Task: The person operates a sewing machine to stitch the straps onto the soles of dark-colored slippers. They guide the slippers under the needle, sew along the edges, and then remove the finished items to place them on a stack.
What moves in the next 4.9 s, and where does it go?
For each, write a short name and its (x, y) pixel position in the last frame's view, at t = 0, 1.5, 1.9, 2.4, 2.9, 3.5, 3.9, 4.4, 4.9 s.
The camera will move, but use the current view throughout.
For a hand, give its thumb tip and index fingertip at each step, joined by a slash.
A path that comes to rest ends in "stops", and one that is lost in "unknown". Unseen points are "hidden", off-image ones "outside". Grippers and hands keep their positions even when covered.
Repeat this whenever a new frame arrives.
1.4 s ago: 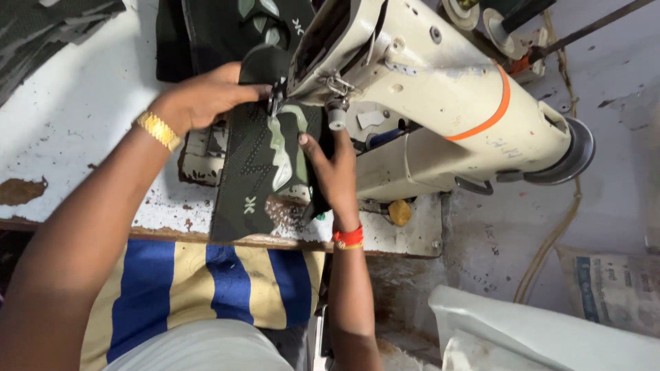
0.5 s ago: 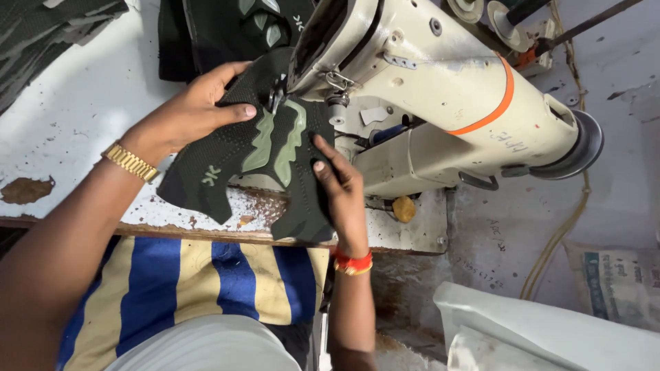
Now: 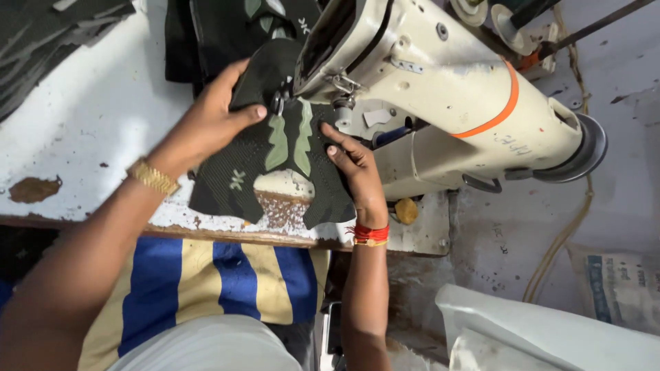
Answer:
dark green shoe upper with pale green trim: (280, 139) (274, 123) (273, 119) (269, 97) (270, 91) stops
dark green shoe upper with pale green trim: hidden hidden hidden hidden outside outside outside (276, 211) (291, 157)
green-handled thread snips: hidden hidden (323, 209) (323, 209) (323, 209) (322, 196) (338, 198) stops
left hand: (265, 110)/(261, 61) (274, 91)/(279, 40) (274, 85)/(286, 34) (266, 69)/(268, 24) (224, 38)/outside outside outside (241, 222)/(249, 184) (265, 144)/(270, 130)
right hand: (326, 149)/(322, 127) (321, 151)/(322, 127) (322, 144)/(324, 121) (326, 122)/(324, 107) (357, 157)/(356, 148) (323, 208)/(326, 193) (297, 217)/(303, 194) (305, 236)/(309, 202) (323, 162)/(318, 149)

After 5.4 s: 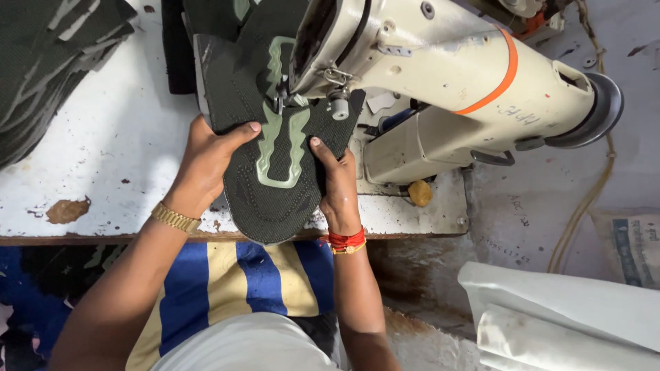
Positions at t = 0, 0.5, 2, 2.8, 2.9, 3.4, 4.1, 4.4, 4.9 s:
dark green shoe upper with pale green trim: (270, 36) (270, 36) (261, 2) outside outside (201, 12) stops
dark green shoe upper with pale green trim: (278, 142) (282, 123) (275, 128) (275, 128) (275, 128) (275, 128) (272, 119) (269, 122) (266, 111)
green-handled thread snips: (336, 191) (336, 191) (358, 145) hidden hidden hidden (314, 199) stops
left hand: (258, 130)/(258, 115) (261, 111)/(258, 93) (234, 11)/outside outside outside (213, 122)/(157, 78) (257, 127)/(240, 99) (248, 115)/(239, 80) (255, 118)/(238, 87)
right hand: (315, 141)/(310, 131) (318, 117)/(314, 112) (353, 142)/(367, 117) (336, 103)/(334, 98) (335, 109)/(338, 104) (330, 182)/(346, 154) (308, 128)/(304, 122) (293, 142)/(297, 123) (306, 119)/(301, 107)

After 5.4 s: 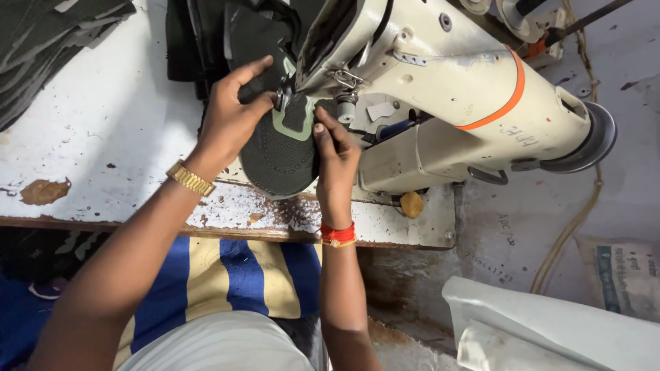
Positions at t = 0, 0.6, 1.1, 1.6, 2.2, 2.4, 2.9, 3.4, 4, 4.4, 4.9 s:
dark green shoe upper with pale green trim: (284, 105) (284, 89) (295, 111) (303, 121) (288, 111) (288, 110) (288, 109) (289, 124) (281, 140) (273, 142) (284, 133)
left hand: (272, 93)/(268, 55) (268, 82)/(251, 41) (288, 71)/(301, 41) (302, 74)/(292, 69) (268, 130)/(265, 121) (263, 118)/(256, 105) (270, 103)/(259, 80) (270, 91)/(271, 62) (270, 94)/(264, 65) (274, 105)/(274, 53) (275, 97)/(270, 50)
right hand: (318, 125)/(319, 108) (322, 104)/(317, 98) (317, 133)/(321, 114) (288, 162)/(304, 130) (290, 140)/(293, 116) (287, 141)/(291, 111) (294, 133)/(296, 104) (310, 120)/(319, 103) (309, 134)/(336, 108) (319, 156)/(329, 125) (334, 134)/(333, 113)

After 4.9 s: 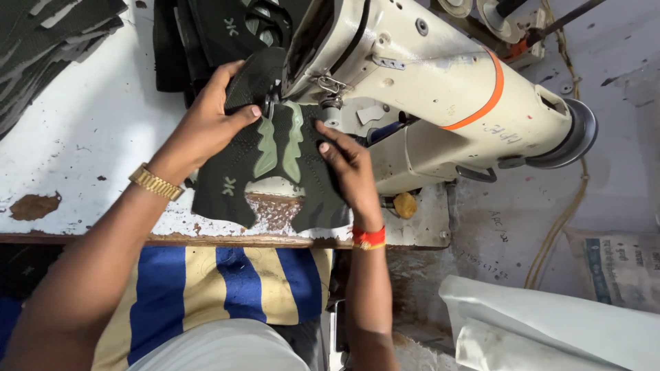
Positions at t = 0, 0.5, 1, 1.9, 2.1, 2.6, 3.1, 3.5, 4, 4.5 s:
dark green shoe upper with pale green trim: (273, 146) (275, 145) (270, 141) (270, 127) (268, 123) (268, 104) (259, 96) stops
dark green shoe upper with pale green trim: (12, 14) (12, 14) (12, 14) (12, 14) (12, 14) (12, 14) (12, 14) outside outside (238, 272)
green-handled thread snips: (321, 210) (321, 210) (321, 210) (321, 210) (321, 210) (321, 210) (321, 210) (308, 208) (314, 218) hidden
left hand: (261, 113)/(256, 67) (267, 106)/(259, 58) (269, 105)/(270, 62) (273, 94)/(282, 43) (272, 92)/(282, 44) (268, 74)/(257, 20) (227, 64)/outside outside outside (199, 291)/(202, 250)
right hand: (322, 146)/(321, 125) (322, 152)/(320, 131) (318, 152)/(319, 130) (318, 150)/(321, 129) (317, 145)/(319, 125) (331, 119)/(326, 103) (356, 157)/(360, 142) (318, 227)/(318, 208) (317, 231)/(322, 214) (280, 279)/(277, 238)

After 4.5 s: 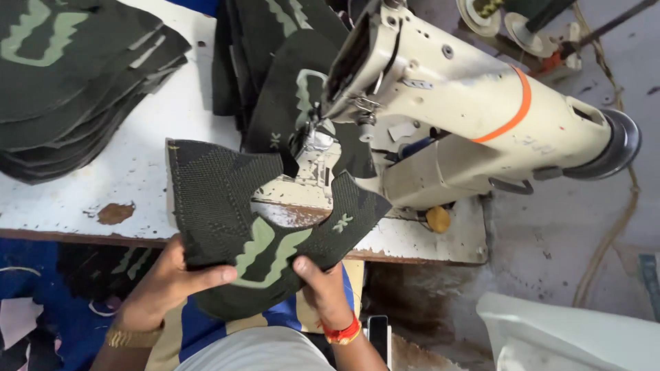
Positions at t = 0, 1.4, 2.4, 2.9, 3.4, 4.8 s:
dark green shoe upper with pale green trim: (299, 98) (299, 98) (299, 98) (299, 98) (305, 67) (310, 47)
dark green shoe upper with pale green trim: (268, 247) (311, 155) (309, 142) (295, 150) stops
left hand: (232, 267)/(237, 235) (297, 144)/(295, 131) (297, 130)/(284, 114) (248, 112)/(244, 101) (252, 69)/(266, 69) (267, 45)/(285, 49)
right hand: (303, 266)/(300, 233) (343, 154)/(339, 148) (355, 200)/(361, 189) (349, 213)/(356, 211) (361, 213)/(376, 198) (361, 122)/(341, 113)

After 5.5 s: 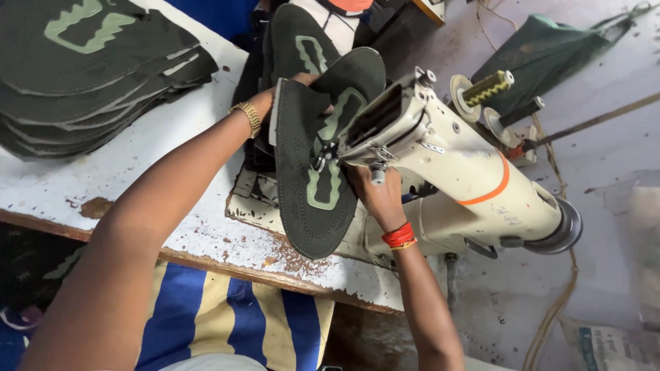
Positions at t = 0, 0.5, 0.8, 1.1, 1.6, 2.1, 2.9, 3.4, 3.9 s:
dark green shoe upper with pale green trim: (315, 175) (315, 175) (315, 175) (315, 175) (315, 175) (315, 175) (315, 175) (334, 176) (334, 175)
left hand: (330, 107)/(337, 95) (339, 122)/(344, 107) (334, 121)/(334, 115) (330, 110)/(334, 110) (334, 113)/(342, 106) (339, 110)/(346, 98) (319, 173)/(292, 129) (334, 182)/(327, 159) (330, 173)/(326, 149)
right hand: (358, 174)/(359, 164) (366, 177)/(362, 167) (368, 176)/(370, 179) (362, 177)/(365, 179) (359, 181)/(364, 182) (351, 182)/(356, 181) (378, 221)/(389, 202) (361, 189)/(357, 180) (356, 194)/(356, 181)

